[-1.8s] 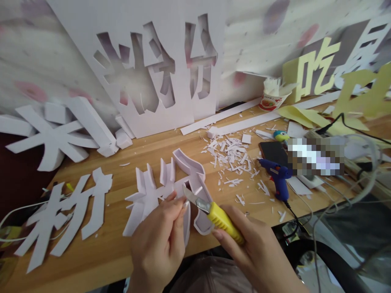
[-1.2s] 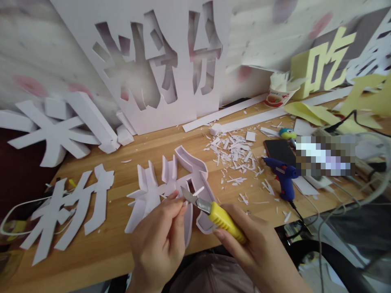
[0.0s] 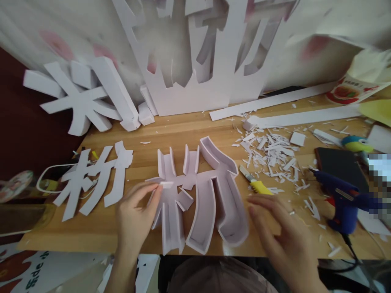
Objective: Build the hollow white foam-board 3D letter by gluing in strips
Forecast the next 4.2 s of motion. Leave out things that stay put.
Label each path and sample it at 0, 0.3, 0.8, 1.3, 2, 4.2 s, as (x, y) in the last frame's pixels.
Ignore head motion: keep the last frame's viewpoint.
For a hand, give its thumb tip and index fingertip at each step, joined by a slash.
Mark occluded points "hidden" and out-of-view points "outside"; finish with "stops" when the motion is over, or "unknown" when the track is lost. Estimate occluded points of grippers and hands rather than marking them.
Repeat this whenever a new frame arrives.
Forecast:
short white foam-board strip: (166, 185) (174, 186) (174, 183) stops
left hand: (158, 187)/(159, 187) (167, 185)/(170, 187) (168, 182)/(172, 187) (166, 187)/(173, 189) (169, 191)/(178, 194) (171, 184)/(178, 192)
right hand: (250, 207)/(247, 203) (212, 224)/(206, 213) (197, 247)/(198, 209) (178, 244)/(179, 206) (196, 214)/(180, 208) (191, 220)/(181, 211)

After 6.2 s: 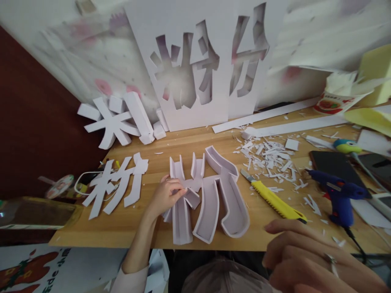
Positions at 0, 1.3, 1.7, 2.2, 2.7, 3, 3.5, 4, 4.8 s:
blue hot glue gun: (338, 190) (338, 190) (338, 190) (338, 190) (338, 190) (338, 190) (338, 190) (339, 192) outside
right hand: (238, 263)/(226, 224) (203, 197)/(192, 192) (204, 196)/(191, 191) (205, 194)/(192, 193) (205, 198)/(193, 196) (189, 212)/(189, 193) (217, 212)/(210, 208) (365, 206)/(374, 208) (373, 199)/(355, 208)

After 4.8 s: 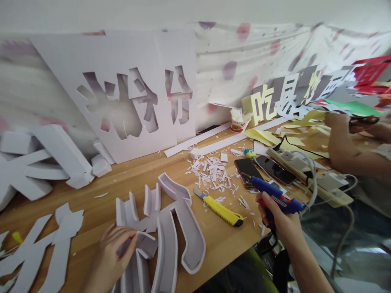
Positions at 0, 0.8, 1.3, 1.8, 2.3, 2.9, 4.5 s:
short white foam-board strip: (137, 234) (160, 228) (167, 238) (154, 269) (158, 264) (156, 267) (113, 250)
blue hot glue gun: (274, 196) (250, 222) (226, 250) (217, 258) (229, 261) (229, 264) (229, 238)
left hand: (137, 235)/(138, 236) (150, 237)/(145, 234) (158, 255)/(153, 255) (143, 287)/outside (148, 282)/outside (145, 289)/outside (98, 271)/(99, 269)

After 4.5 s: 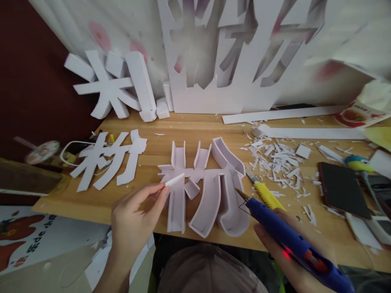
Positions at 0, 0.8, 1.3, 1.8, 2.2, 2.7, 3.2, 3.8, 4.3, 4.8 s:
short white foam-board strip: (175, 181) (183, 178) (180, 168) (207, 186) (214, 196) (215, 198) (214, 200) (212, 200) (209, 199) (205, 197)
blue hot glue gun: (291, 241) (220, 199) (212, 189) (262, 243) (277, 270) (284, 281) (299, 277) (310, 274) (300, 267) (283, 269)
left hand: (163, 189)/(164, 188) (177, 175)/(180, 180) (170, 172)/(173, 172) (193, 198)/(200, 194) (198, 205)/(207, 201) (196, 208)/(206, 205) (194, 211)/(204, 207) (194, 211)/(201, 210) (192, 213)/(199, 209) (188, 210)/(193, 206)
right hand: (259, 224)/(262, 229) (238, 216)/(242, 219) (228, 213)/(235, 223) (230, 226)/(241, 246) (235, 238)/(245, 253) (237, 243)/(250, 254) (243, 241)/(257, 253) (248, 234)/(261, 250) (243, 231)/(257, 248) (238, 236)/(249, 250)

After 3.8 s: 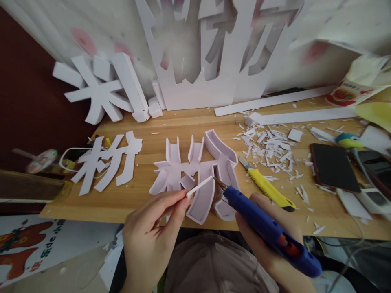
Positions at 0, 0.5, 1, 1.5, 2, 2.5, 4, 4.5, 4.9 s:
short white foam-board strip: (200, 186) (199, 186) (194, 184) (200, 182) (201, 182) (200, 183) (171, 164) (174, 161) (176, 158)
blue hot glue gun: (266, 228) (264, 226) (257, 229) (251, 233) (258, 227) (259, 222) hidden (330, 188) (308, 179)
left hand: (184, 198)/(189, 195) (184, 200)/(188, 195) (180, 198)/(183, 192) (187, 195)/(192, 190) (188, 196)/(190, 191) (187, 197)/(190, 193) (166, 167)/(159, 169) (169, 165)/(162, 165) (169, 161)/(168, 160)
right hand: (238, 215)/(250, 227) (233, 213)/(246, 226) (228, 217)/(238, 228) (220, 225)/(234, 233) (226, 214)/(240, 229) (227, 211)/(245, 224) unknown

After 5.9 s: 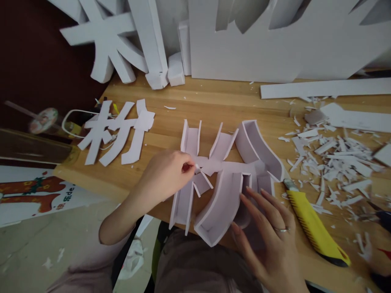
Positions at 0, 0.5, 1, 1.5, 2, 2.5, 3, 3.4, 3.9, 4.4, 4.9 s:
short white foam-board strip: (197, 168) (195, 170) (196, 170) (195, 173) (195, 171) (195, 172) (195, 173) (194, 177) (194, 174) (196, 174) (197, 170)
left hand: (192, 166)/(194, 171) (189, 168)/(192, 174) (188, 167)/(191, 176) (183, 170)/(187, 179) (186, 169)/(190, 177) (194, 169)/(195, 175) (194, 170)/(195, 176) (195, 170)/(196, 175) (195, 170)/(196, 175) (197, 172)/(199, 174) (196, 173)/(203, 167)
right hand: (238, 223)/(241, 197) (232, 221)/(238, 195) (225, 226)/(237, 194) (224, 227)/(237, 195) (225, 210)/(224, 196) (210, 185)/(204, 180) (210, 183)/(202, 182) stops

